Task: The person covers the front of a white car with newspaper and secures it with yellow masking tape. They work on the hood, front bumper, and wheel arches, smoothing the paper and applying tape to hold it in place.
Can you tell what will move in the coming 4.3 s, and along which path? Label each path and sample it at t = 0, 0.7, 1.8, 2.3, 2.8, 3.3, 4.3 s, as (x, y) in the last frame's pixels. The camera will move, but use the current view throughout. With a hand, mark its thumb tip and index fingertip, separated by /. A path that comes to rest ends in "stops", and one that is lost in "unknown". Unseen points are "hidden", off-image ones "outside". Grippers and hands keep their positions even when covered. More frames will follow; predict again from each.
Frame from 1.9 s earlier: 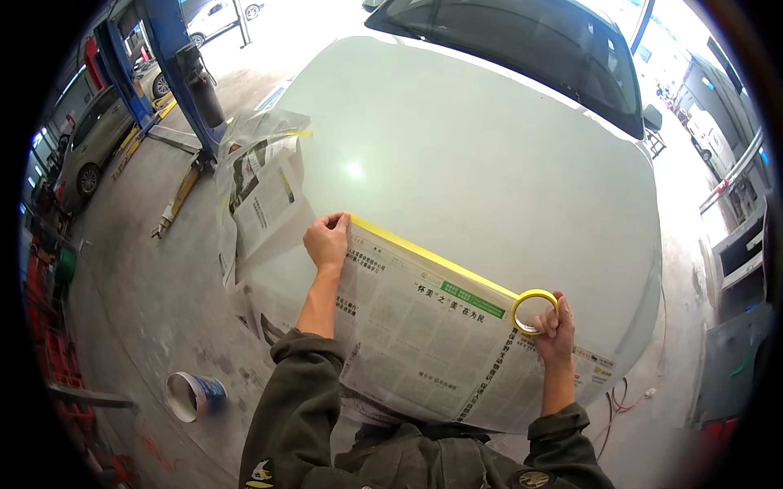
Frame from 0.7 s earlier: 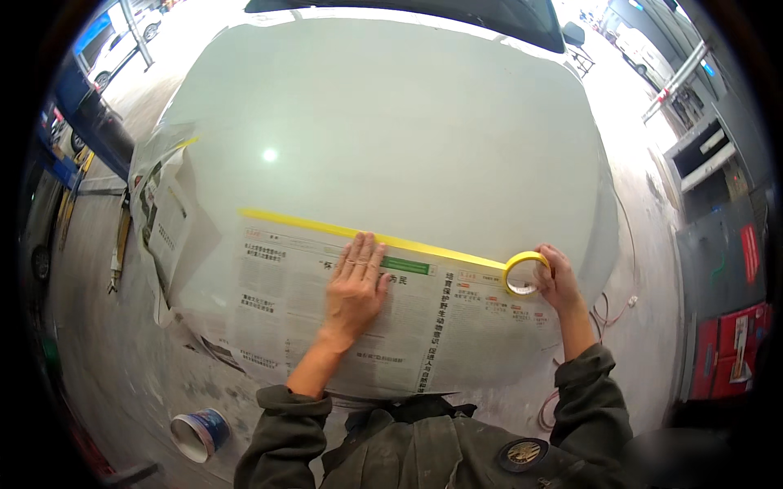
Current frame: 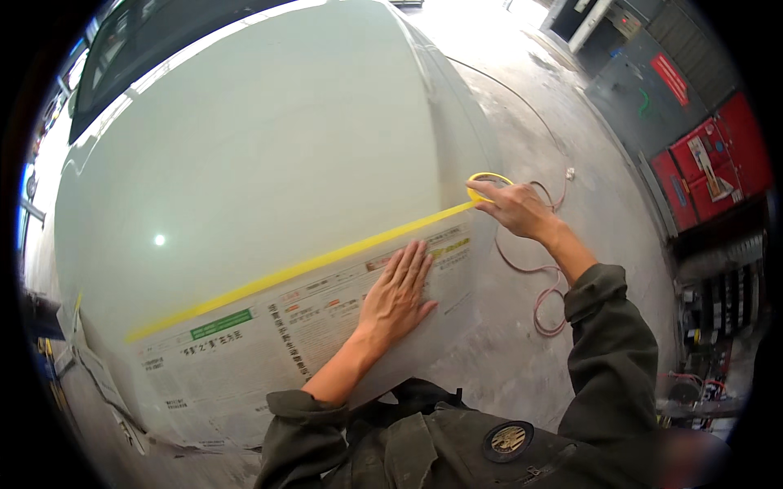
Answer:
newspaper sheet with green banner: (300, 342) (300, 342) (300, 342) (311, 352) (280, 429) outside outside
yellow masking tape roll: (491, 189) (483, 204) hidden hidden outside hidden outside
left hand: (436, 303)/(428, 255) (456, 282)/(452, 241) (179, 344)/(162, 327) (174, 340)/(157, 324) (191, 368)/(148, 346) outside outside
right hand: (480, 207)/(474, 187) (457, 213)/(465, 210) (462, 207)/(470, 205) (510, 251)/(526, 248) outside unknown

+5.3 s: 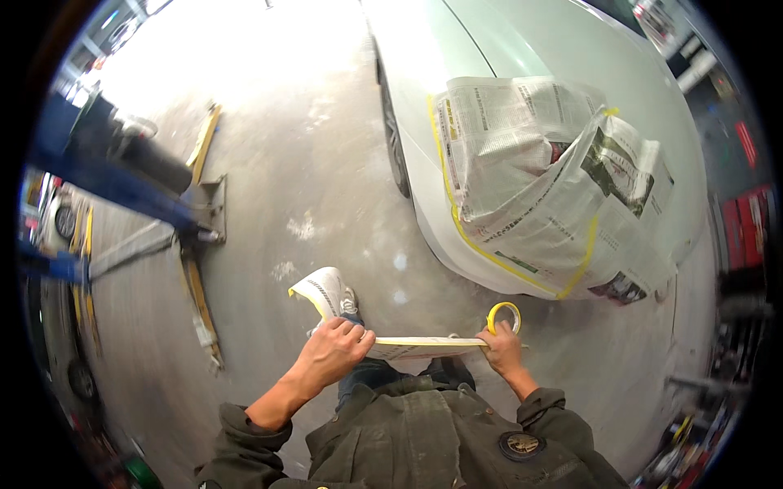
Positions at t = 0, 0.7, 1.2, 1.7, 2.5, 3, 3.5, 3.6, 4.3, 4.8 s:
newspaper sheet with green banner: (410, 346) (376, 293) (360, 246) (379, 198) (375, 193) (360, 234) (358, 244) (358, 246) (357, 177) (363, 172)
yellow masking tape roll: (504, 320) (463, 354) (419, 311) (435, 274) (419, 290) (375, 303) (367, 306) (364, 305) (402, 287) (408, 290)
left hand: (359, 344)/(364, 338) (312, 238)/(333, 233) (324, 169)/(322, 163) (372, 139)/(372, 134) (361, 141)/(359, 137) (296, 207)/(298, 205) (292, 218)/(298, 214) (293, 221)/(300, 216) (353, 117)/(353, 111) (357, 115)/(358, 109)
right hand: (481, 345)/(481, 339) (432, 361)/(432, 356) (392, 311)/(395, 305) (418, 268)/(421, 268) (404, 278)/(407, 280) (361, 301)/(361, 298) (349, 307)/(350, 307) (347, 307)/(348, 307) (388, 281)/(389, 284) (396, 281)/(398, 287)

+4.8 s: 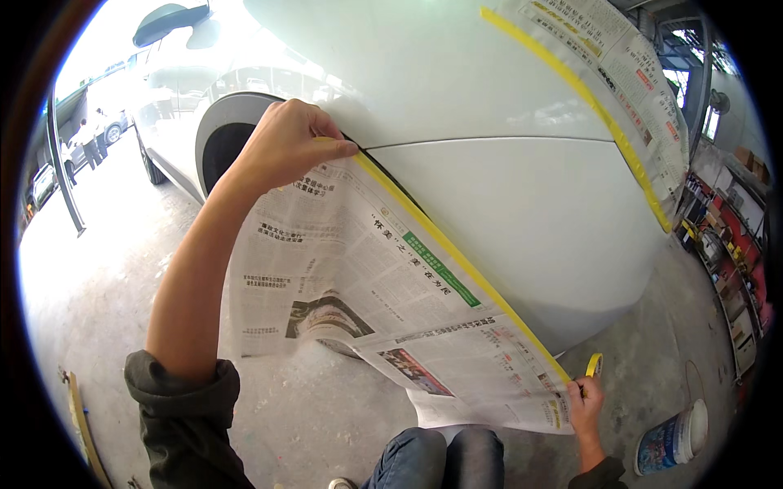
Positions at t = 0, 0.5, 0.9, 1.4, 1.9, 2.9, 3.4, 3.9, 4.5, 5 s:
newspaper sheet with green banner: (379, 312) (378, 316) (375, 316) (378, 315) (381, 313) (390, 307) (395, 304) (395, 306) (395, 304) (405, 304)
yellow masking tape roll: (596, 368) (599, 366) (598, 364) (599, 363) (597, 362) (597, 366) (595, 368) (597, 362) (592, 382) (580, 370)
left hand: (349, 149)/(333, 149) (338, 151)/(322, 151) (340, 151)/(319, 151) (345, 152)/(322, 152) (343, 148)/(324, 150) (271, 122)/(259, 113) (310, 175)/(327, 133) (316, 191)/(353, 161) (316, 203)/(362, 170) (328, 203)/(373, 171)
right hand: (569, 385)/(575, 387) (572, 383)/(578, 385) (574, 381)/(580, 384) (575, 380)/(580, 384) (573, 380)/(579, 384) (576, 382)/(580, 386) (572, 385)/(577, 390) (575, 378)/(579, 383) (565, 404)/(573, 408) (560, 387)/(566, 390)

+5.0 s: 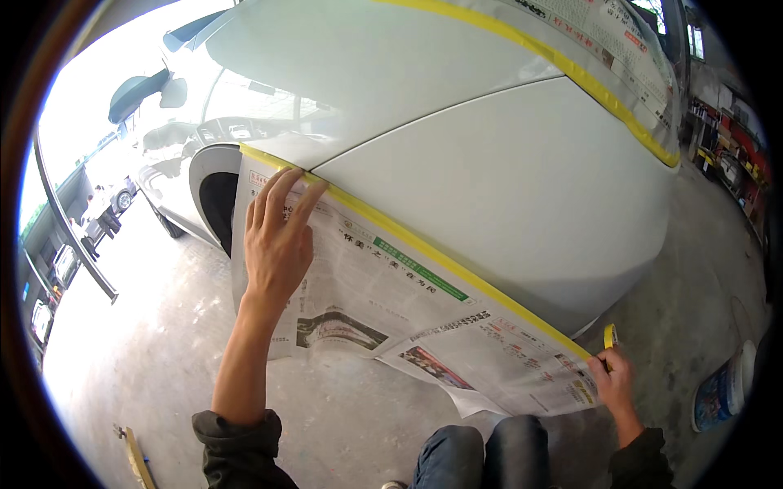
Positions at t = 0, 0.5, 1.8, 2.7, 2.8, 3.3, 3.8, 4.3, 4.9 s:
newspaper sheet with green banner: (391, 306) (395, 312) (398, 322) (409, 326) (408, 328) (414, 327) (416, 328) (416, 328) (425, 330)
yellow masking tape roll: (611, 339) (596, 343) (587, 342) (576, 350) (574, 351) (567, 356) (560, 372) (556, 367) (543, 369)
left hand: (294, 225)/(320, 185) (295, 224)/(330, 177) (354, 245)/(394, 216) (365, 262)/(421, 235) (376, 266)/(429, 242) (388, 267)/(435, 246) (411, 279)/(457, 266) (408, 282)/(461, 271) (437, 295)/(479, 286)
right hand: (591, 361)/(598, 364) (580, 363)/(585, 366) (569, 359)/(575, 363) (560, 361)/(564, 366) (558, 363)/(562, 367) (550, 365)/(552, 371) (545, 382)/(547, 387) (543, 372)/(546, 383) (531, 374)/(530, 380)

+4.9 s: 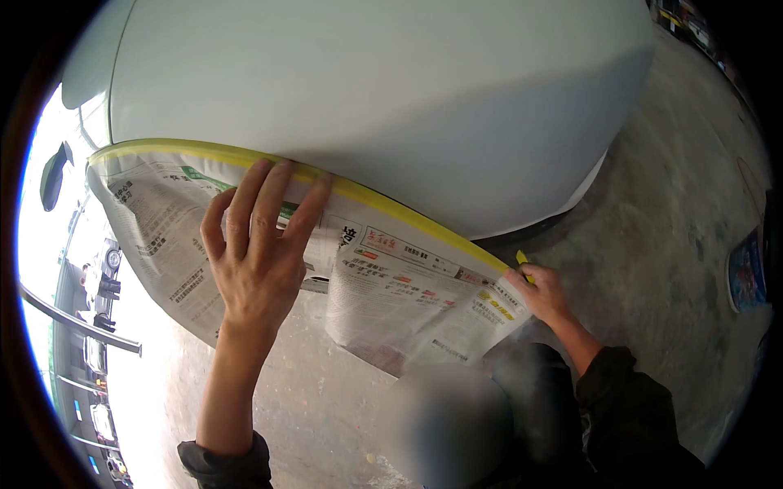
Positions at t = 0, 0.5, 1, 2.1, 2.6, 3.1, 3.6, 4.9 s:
newspaper sheet with green banner: (318, 259) (314, 267) (321, 266) (318, 273) (318, 274) (322, 282) (325, 281) (321, 274)
yellow masking tape roll: (524, 263) (524, 260) (516, 263) (516, 264) (511, 263) (509, 265) (508, 264) (512, 270)
left hand: (288, 212)/(321, 179) (323, 237)/(347, 200) (342, 239)/(376, 198) (396, 267)/(419, 219) (418, 263)/(447, 227) (423, 270)/(458, 233) (432, 269)/(468, 236) (444, 274)/(476, 243)
right hand: (508, 274)/(512, 281) (506, 267)/(512, 278) (500, 271)/(505, 279) (497, 271)/(498, 279) (492, 270)/(498, 282) (490, 270)/(498, 283) (488, 270)/(494, 286) (491, 277)/(498, 288)

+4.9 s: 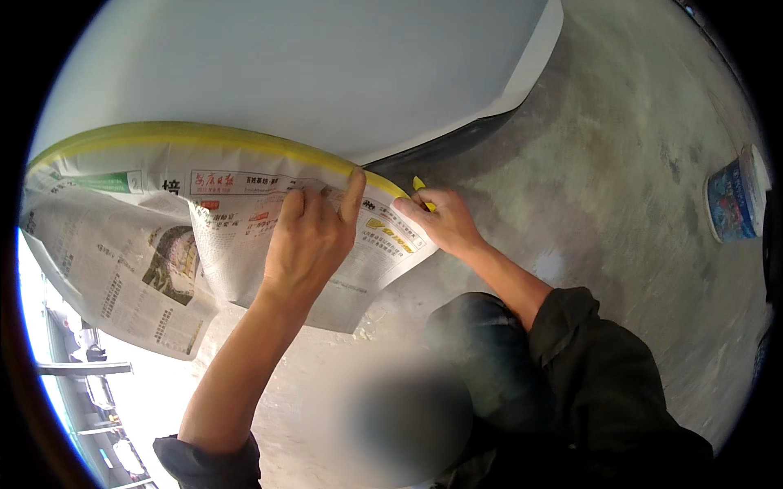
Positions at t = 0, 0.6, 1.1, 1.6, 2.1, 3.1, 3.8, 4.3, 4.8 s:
newspaper sheet with green banner: (214, 238) (226, 229) (227, 225) (204, 223) (204, 223) (204, 223) (174, 205) (163, 200) (218, 178)
yellow masking tape roll: (423, 193) (502, 211) (511, 251) (522, 260) (523, 262) (568, 203) hidden hidden (67, 305)
left hand: (325, 211)/(353, 166) (366, 222)/(358, 165) (382, 211)/(366, 182) (367, 173)/(367, 196) (240, 138)/(270, 162) (220, 281)/(210, 274) (63, 252)/(65, 249) (46, 232)/(47, 227) (240, 305)/(226, 304)
right hand: (396, 205)/(412, 217) (475, 220)/(480, 218) (495, 258)/(495, 259) (505, 266)/(504, 266) (507, 270)/(506, 270) (553, 217)/(552, 217) unknown

